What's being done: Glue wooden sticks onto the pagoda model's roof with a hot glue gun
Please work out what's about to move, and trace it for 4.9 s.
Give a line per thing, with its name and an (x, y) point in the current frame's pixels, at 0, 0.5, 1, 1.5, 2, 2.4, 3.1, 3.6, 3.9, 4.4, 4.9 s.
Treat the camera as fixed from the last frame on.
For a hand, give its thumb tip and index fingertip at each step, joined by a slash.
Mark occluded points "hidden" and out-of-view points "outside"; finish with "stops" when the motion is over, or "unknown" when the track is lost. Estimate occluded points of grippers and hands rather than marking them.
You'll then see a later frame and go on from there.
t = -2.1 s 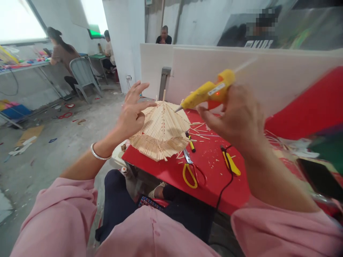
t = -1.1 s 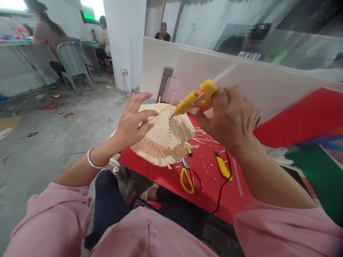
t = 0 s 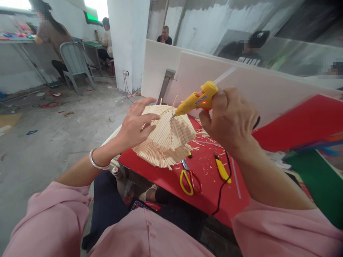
yellow hot glue gun: (201, 99) (202, 96) (200, 95) (202, 100) (199, 101) (201, 98) (200, 104) (200, 105) (200, 107) (200, 117) (199, 124)
left hand: (150, 122)/(159, 121) (150, 123)/(158, 122) (148, 124)/(157, 122) (146, 124)/(156, 123) (145, 125)/(156, 124) (146, 126)/(155, 125) (147, 127)/(155, 126) (145, 128)/(154, 127) (144, 128)/(154, 128) (144, 130)/(156, 129) (142, 131)/(155, 129)
right hand: (202, 106)/(207, 96) (207, 104)/(209, 92) (207, 104)/(206, 91) (205, 108)/(208, 99) (204, 109)/(205, 99) (204, 108)/(206, 97) (207, 112)/(210, 99) (206, 114)/(207, 102) (207, 115)/(208, 102) (207, 125)/(206, 111) (209, 129)/(207, 117)

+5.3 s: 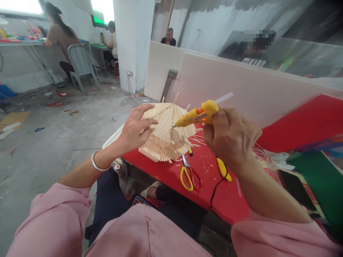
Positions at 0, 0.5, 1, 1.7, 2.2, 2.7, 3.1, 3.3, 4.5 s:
yellow hot glue gun: (200, 114) (201, 117) (201, 115) (202, 114) (200, 122) (209, 117) (201, 120) (200, 121) (199, 97)
right hand: (208, 121)/(207, 107) (211, 122)/(209, 111) (209, 121)/(207, 107) (211, 120)/(206, 107) (210, 125)/(206, 118) (198, 129)/(213, 115) (208, 126)/(210, 114) (208, 126)/(208, 116) (206, 103)/(210, 90)

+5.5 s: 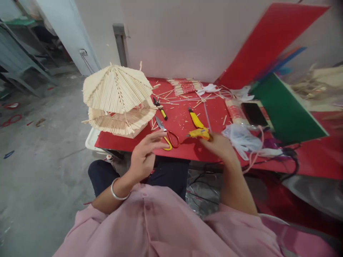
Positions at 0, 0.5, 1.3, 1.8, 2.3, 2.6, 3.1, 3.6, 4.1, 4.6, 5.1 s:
yellow hot glue gun: (200, 133) (214, 140) (214, 140) (211, 138) (198, 137) (184, 137) (114, 125) (170, 133) (204, 139) (198, 128) (164, 121)
left hand: (154, 148)/(168, 149) (165, 135)/(177, 127) (126, 150)/(130, 150) (109, 117)/(102, 116) (112, 122)/(115, 125) (102, 128)/(108, 135) (101, 134)/(105, 146) (107, 144)/(115, 145) (157, 154)/(148, 164) (113, 123)/(112, 117) (125, 122)/(124, 117)
right hand: (200, 138)/(204, 139) (159, 156)/(169, 130) (140, 160)/(135, 162) (208, 141)/(216, 138) unknown

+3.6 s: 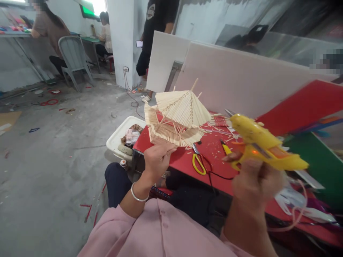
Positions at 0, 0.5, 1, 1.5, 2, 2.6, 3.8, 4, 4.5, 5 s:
yellow hot glue gun: (223, 157) (248, 174) (245, 161) (216, 144) (210, 141) (213, 140) (242, 177) (246, 182) stops
left hand: (174, 148)/(178, 151) (218, 172)/(198, 179) (186, 132)/(183, 126) (196, 134)/(192, 129) (204, 138)/(191, 139) (200, 145)/(193, 158) (207, 173)/(209, 174) (212, 179)/(207, 181) (205, 177)/(198, 184) (173, 163)/(168, 169)

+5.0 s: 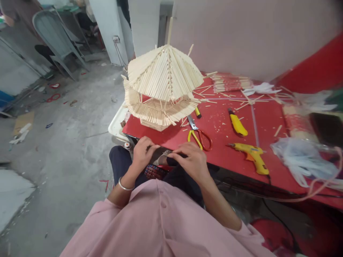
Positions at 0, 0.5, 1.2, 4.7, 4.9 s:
wooden stick pagoda model: (163, 88) (163, 88) (163, 88) (171, 97) (171, 97)
left hand: (159, 144)/(155, 150) (162, 154)/(165, 154) (170, 147)/(178, 149) (158, 131)/(156, 124) (152, 132)/(151, 128)
right hand: (169, 152)/(171, 152) (156, 160)/(154, 161) (186, 106)/(195, 99) (179, 129)/(176, 121) (182, 130)/(179, 123)

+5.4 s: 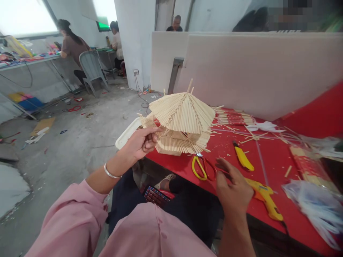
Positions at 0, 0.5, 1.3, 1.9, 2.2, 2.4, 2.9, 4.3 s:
short thin wooden stick: hidden hidden hidden (214, 135) (218, 150) (210, 160) (199, 149) (169, 155)
left hand: (158, 129)/(161, 130) (159, 128)/(164, 129) (181, 175)/(180, 180) (205, 176)/(202, 179) (205, 175)/(206, 177) (209, 182)/(210, 183) (190, 171)/(192, 171) (168, 156)/(169, 153)
right hand: (219, 170)/(217, 159) (217, 171)/(212, 160) (218, 158)/(215, 156) (210, 136)/(213, 133) (219, 150)/(216, 151) (217, 159)/(211, 159) (201, 153)/(205, 151) (261, 192)/(260, 199)

